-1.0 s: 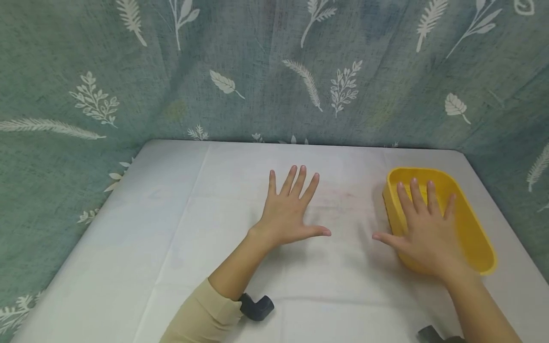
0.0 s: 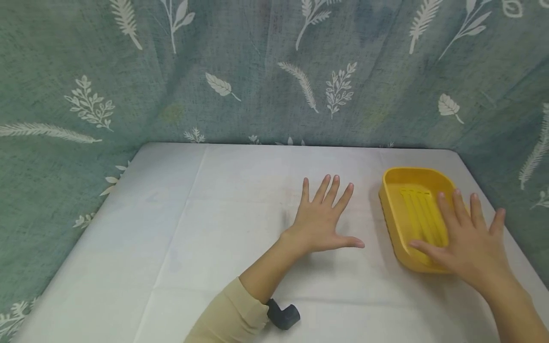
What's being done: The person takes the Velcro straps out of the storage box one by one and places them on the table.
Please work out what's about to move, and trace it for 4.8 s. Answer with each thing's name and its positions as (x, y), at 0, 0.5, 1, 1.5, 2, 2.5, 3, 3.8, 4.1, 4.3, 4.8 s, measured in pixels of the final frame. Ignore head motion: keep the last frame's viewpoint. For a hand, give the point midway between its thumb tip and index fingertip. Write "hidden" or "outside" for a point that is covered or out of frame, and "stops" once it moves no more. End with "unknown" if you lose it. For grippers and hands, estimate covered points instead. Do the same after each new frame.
yellow plastic storage box: (434, 219) (434, 219) (434, 219) (436, 220) (436, 220) (433, 219) (424, 218) (407, 216) (400, 215) (393, 215) (383, 213)
left hand: (348, 213) (372, 220) (391, 227) (401, 228) (399, 229) (394, 226) (384, 224) (367, 222) (358, 221) (352, 221) (342, 221)
right hand: (414, 217) (434, 225) (450, 235) (452, 239) (452, 237) (451, 235) (442, 234) (426, 233) (418, 232) (411, 231) (401, 231)

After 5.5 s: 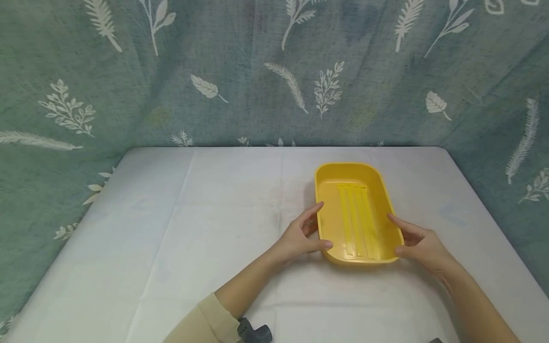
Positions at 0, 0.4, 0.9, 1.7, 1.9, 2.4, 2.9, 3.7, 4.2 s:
yellow plastic storage box: (358, 212) (349, 213) (336, 214) (319, 216) (315, 218) (311, 221) stops
left hand: (317, 222) (307, 224) (296, 225) (278, 229) (275, 231) (270, 234) (266, 235) (260, 199) (277, 176)
right hand: (377, 230) (366, 230) (355, 231) (339, 235) (336, 236) (331, 239) stops

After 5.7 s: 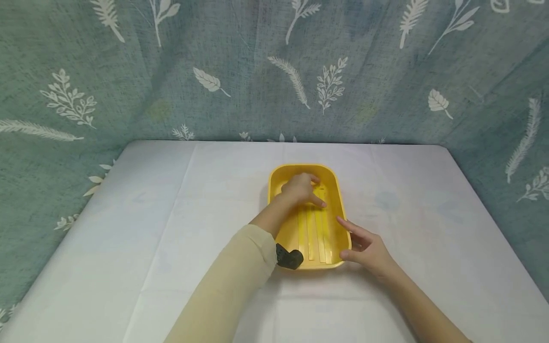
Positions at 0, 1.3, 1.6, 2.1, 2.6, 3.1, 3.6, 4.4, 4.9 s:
yellow Velcro strap: (326, 226) (328, 223) (328, 223) (325, 219) (319, 207) (313, 201) (303, 194) (274, 187) (254, 191)
left hand: (313, 192) (319, 194) (319, 193) (323, 187) (320, 174) (316, 168) (302, 161) (273, 159) (249, 164)

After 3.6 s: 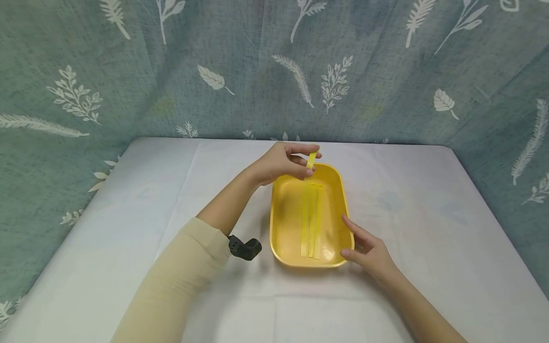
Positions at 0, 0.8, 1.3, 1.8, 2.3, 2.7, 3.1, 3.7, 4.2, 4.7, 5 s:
yellow Velcro strap: (307, 193) (278, 185) (258, 189) (250, 205) (251, 215) (251, 219) stops
left hand: (305, 161) (276, 158) (253, 163) (244, 179) (244, 193) (246, 196) (246, 199) (245, 201) (245, 199) (251, 188) (258, 175)

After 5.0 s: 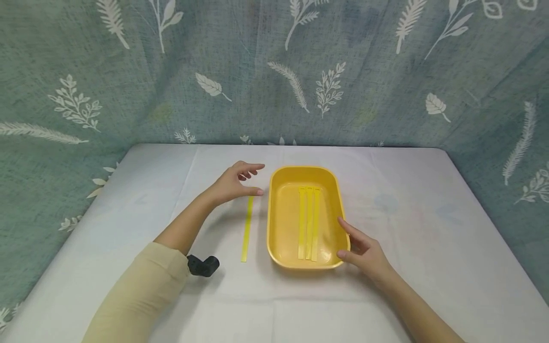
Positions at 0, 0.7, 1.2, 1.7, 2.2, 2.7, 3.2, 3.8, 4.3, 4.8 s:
yellow Velcro strap: (316, 224) (316, 224) (316, 224) (316, 224) (316, 224) (323, 224) (327, 223) (329, 212) (324, 196) (324, 189)
left hand: (255, 179) (285, 168) (305, 169) (311, 180) (309, 197) (312, 201) (314, 200) (317, 185) (320, 174) (319, 170)

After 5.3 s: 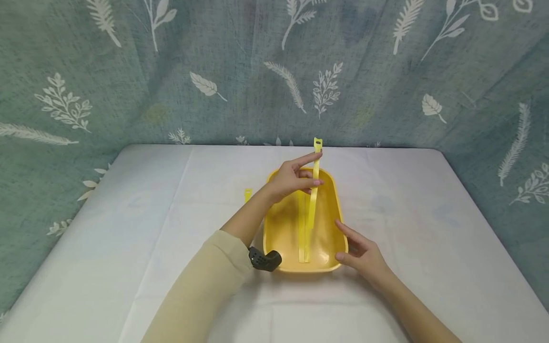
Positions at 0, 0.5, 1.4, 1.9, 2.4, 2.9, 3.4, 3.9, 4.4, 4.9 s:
yellow Velcro strap: (315, 184) (301, 181) (265, 190) (249, 199) (233, 217) (229, 220) (231, 223) stops
left hand: (310, 168) (296, 166) (261, 175) (245, 191) (229, 204) (225, 209) (227, 213) (226, 213) (226, 215) (232, 197)

